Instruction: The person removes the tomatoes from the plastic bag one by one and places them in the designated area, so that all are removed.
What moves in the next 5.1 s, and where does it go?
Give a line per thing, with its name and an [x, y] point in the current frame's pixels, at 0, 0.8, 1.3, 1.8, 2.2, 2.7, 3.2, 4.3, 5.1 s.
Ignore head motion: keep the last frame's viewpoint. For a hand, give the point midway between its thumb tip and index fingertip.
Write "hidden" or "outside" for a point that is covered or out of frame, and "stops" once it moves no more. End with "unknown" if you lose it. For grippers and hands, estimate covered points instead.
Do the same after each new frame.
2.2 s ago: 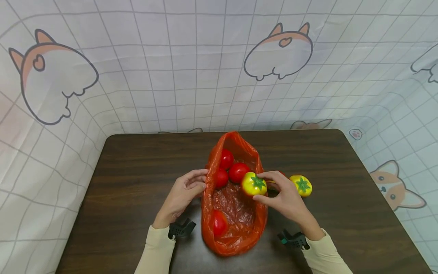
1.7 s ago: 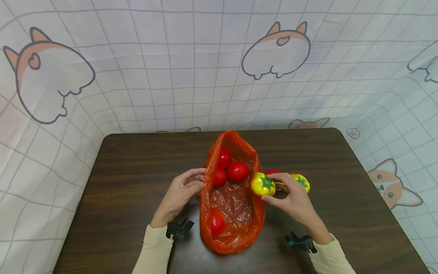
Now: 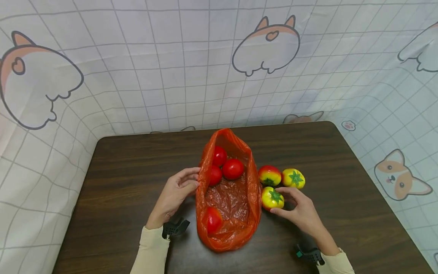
right hand: [270, 197] [272, 196] [278, 190] [261, 186] [242, 188] [225, 198] [217, 207] [210, 213] [209, 218]

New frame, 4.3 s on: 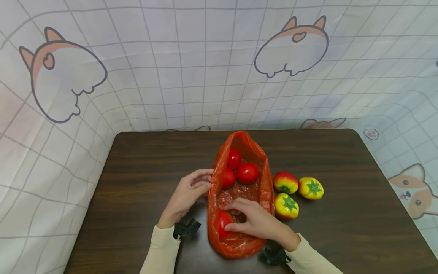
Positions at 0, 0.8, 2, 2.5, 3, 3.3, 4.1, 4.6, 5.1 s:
red tomato: [224, 223] [224, 226] [234, 211] [240, 205] [247, 202] [255, 200] [277, 195] [288, 194] [299, 195]
right hand: [222, 216] [221, 221] [235, 208] [242, 203] [249, 200] [256, 197] [278, 194] [289, 193] [299, 194]

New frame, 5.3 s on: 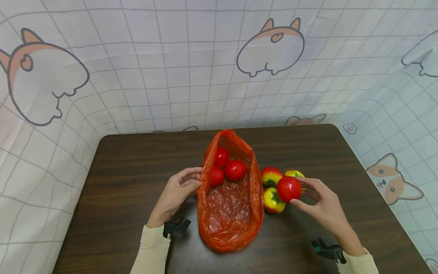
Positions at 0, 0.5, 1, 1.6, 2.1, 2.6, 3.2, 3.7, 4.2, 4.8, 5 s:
red tomato: [289, 190] [300, 199] [298, 203] [292, 201] [294, 203] [292, 197] stops
right hand: [289, 188] [299, 196] [296, 200] [291, 198] [296, 197] [302, 192] [294, 179] [278, 170] [263, 163] [243, 158] [238, 159]

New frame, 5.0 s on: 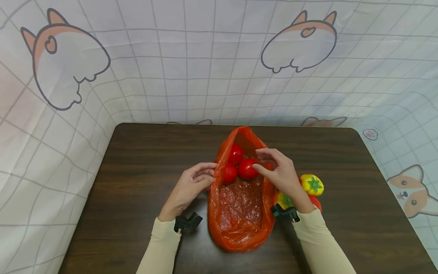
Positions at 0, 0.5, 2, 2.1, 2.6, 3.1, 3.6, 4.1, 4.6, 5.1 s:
red tomato: [248, 169] [248, 168] [249, 171] [249, 170] [250, 169] [254, 167] [268, 163] [283, 159] [291, 156] [291, 156]
right hand: [253, 159] [248, 161] [246, 167] [246, 167] [249, 166] [253, 165] [267, 162] [282, 158] [290, 155] [289, 154]

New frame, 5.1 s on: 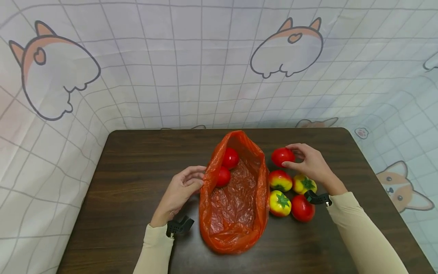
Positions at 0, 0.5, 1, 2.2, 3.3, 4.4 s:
right hand: [281, 156] [277, 158] [276, 160] [282, 157] [268, 152] [222, 169]

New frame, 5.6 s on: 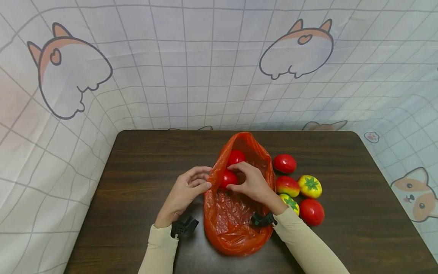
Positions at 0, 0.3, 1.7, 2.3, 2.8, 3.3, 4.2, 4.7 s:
red tomato: [229, 180] [230, 182] [248, 172] [276, 160] [296, 156] [306, 158] [308, 165] [308, 166]
right hand: [226, 176] [228, 178] [250, 171] [278, 160] [296, 155] [307, 155] [309, 163] [311, 162]

